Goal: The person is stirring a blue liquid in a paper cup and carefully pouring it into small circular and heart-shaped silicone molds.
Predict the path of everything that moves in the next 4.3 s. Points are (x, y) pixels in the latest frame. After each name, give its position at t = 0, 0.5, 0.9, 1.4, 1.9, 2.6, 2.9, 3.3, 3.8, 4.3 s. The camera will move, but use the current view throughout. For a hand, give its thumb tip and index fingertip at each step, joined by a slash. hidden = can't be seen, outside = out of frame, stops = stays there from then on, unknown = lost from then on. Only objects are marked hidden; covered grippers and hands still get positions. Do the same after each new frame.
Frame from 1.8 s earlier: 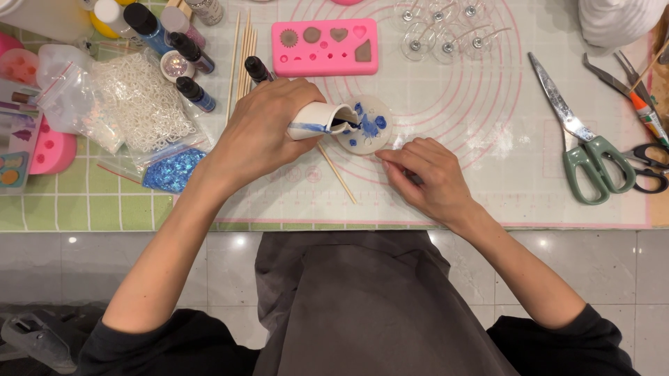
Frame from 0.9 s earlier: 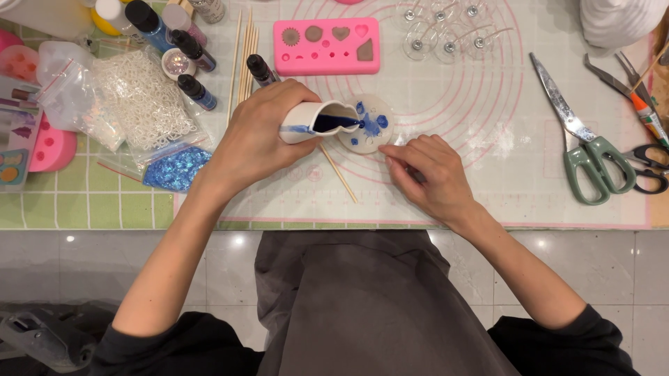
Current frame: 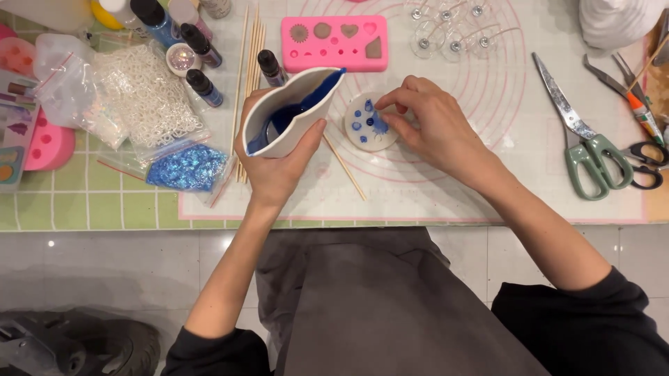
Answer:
right hand: (383, 121)/(380, 109) (385, 120)/(382, 111) (386, 120)/(384, 111) (380, 119)/(385, 113) (389, 124)/(389, 117) (387, 149)/(390, 107) (366, 162)/(398, 99) (365, 154)/(394, 100) (365, 156)/(397, 88) (363, 153)/(395, 93)

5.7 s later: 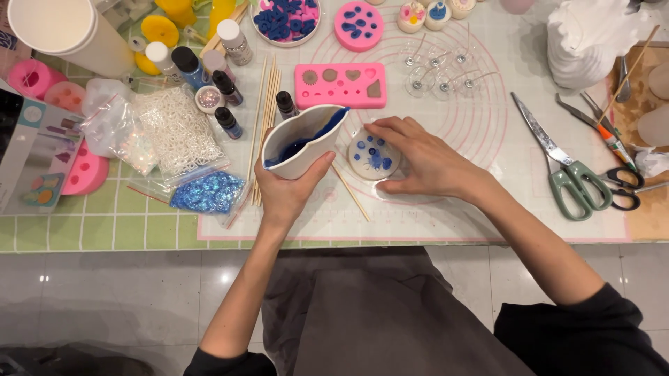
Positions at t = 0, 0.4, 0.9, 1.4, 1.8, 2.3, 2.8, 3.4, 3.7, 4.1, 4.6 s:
white paper cup of blue liquid: (303, 142) (305, 144) (289, 148) (289, 151) (284, 149) (285, 147) (284, 144) (332, 174) (338, 162) (398, 140) (392, 156)
round translucent mold with blue filling: (373, 155) (377, 156) (376, 154) (348, 43) (305, 38) (291, 15) (292, 27) (298, 47) stops
left hand: (331, 157)/(306, 129) (333, 159)/(308, 131) (325, 157)/(289, 129) (320, 156)/(283, 128) (319, 155)/(282, 127) (319, 153)/(284, 125) (317, 152)/(282, 123) (339, 176)/(321, 139) (345, 178)/(324, 138) (400, 169)/(374, 125) (24, 214)/outside
right hand: (383, 190)/(371, 123) (383, 190)/(372, 125) (381, 184)/(378, 131) (354, 78)/(351, 15) (310, 69)/(304, 15) (294, 39)/outside (298, 51)/outside (338, 75)/(330, 34) (396, 161)/(389, 137) (397, 190)/(409, 140) (411, 199)/(421, 157)

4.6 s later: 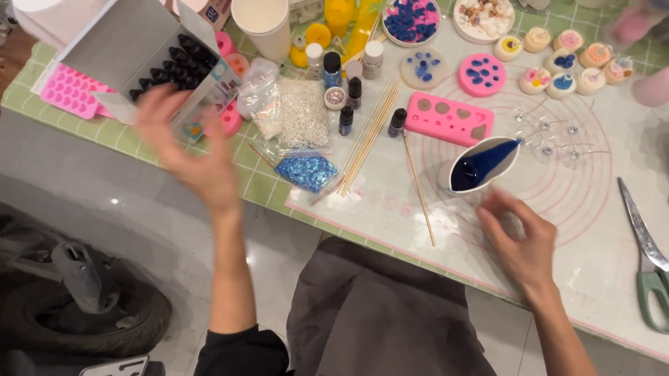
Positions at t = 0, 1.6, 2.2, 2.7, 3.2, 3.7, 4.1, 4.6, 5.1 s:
square white silicone mold: hidden (157, 91) (157, 91) (157, 91) (160, 90) (119, 48) (143, 89) stops
oval pink silicone mold: hidden (140, 65) (140, 65) (140, 65) (140, 65) (136, 40) (132, 34) stops
pink heart mold tray: (75, 92) (75, 92) (75, 92) (75, 92) (75, 92) (75, 92) (75, 92) (69, 88) (62, 69)
right hand: (481, 218)/(503, 183) (387, 231)/(388, 227) (385, 234)/(386, 230) (385, 232)/(384, 227) (389, 223)/(388, 220) stops

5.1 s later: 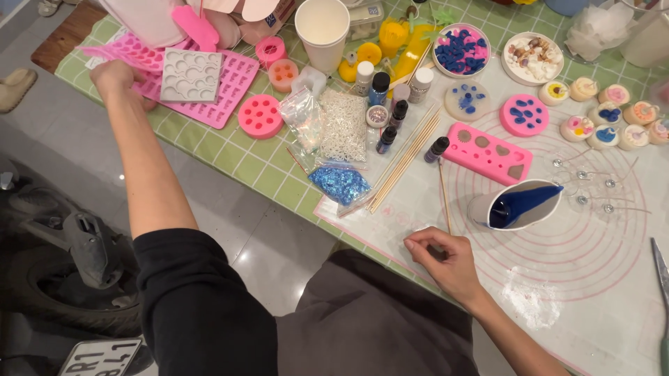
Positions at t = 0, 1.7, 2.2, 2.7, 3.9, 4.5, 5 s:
square white silicone mold: (191, 76) (217, 53) (259, 53) stops
large pink gummy bear mold tray: (214, 92) (207, 50) hidden hidden (427, 152) (431, 159) (432, 162)
oval white patterned mold: (225, 28) (225, 28) hidden hidden hidden (207, 33) (218, 58)
plain round translucent mold: hidden hidden hidden hidden hidden (184, 26) (189, 53)
left hand: (138, 80)/(113, 68) (163, 15)/outside unknown
right hand: (410, 246)/(409, 244) (409, 241)/(407, 239) (408, 241)/(407, 238) (419, 240)/(419, 223) (427, 162)/(418, 145) (438, 173)/(429, 154) (436, 175)/(427, 155)

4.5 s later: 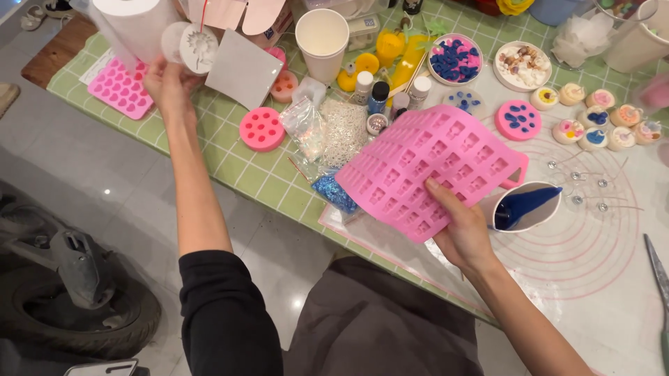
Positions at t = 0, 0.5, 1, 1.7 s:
large pink gummy bear mold tray: (426, 170) (428, 173) (433, 177) (464, 155)
oval white patterned mold: (199, 48) (211, 73) (209, 92) (253, 92)
plain round translucent mold: (176, 43) (182, 69) (183, 94) (233, 98)
left hand: (182, 62)/(178, 49) (188, 84)/(148, 54) (201, 107)/(171, 82) (355, 128)/(429, 122)
right hand: (434, 184)/(424, 166) (433, 187)/(423, 167) (436, 193)/(425, 174) (493, 192)/(489, 159)

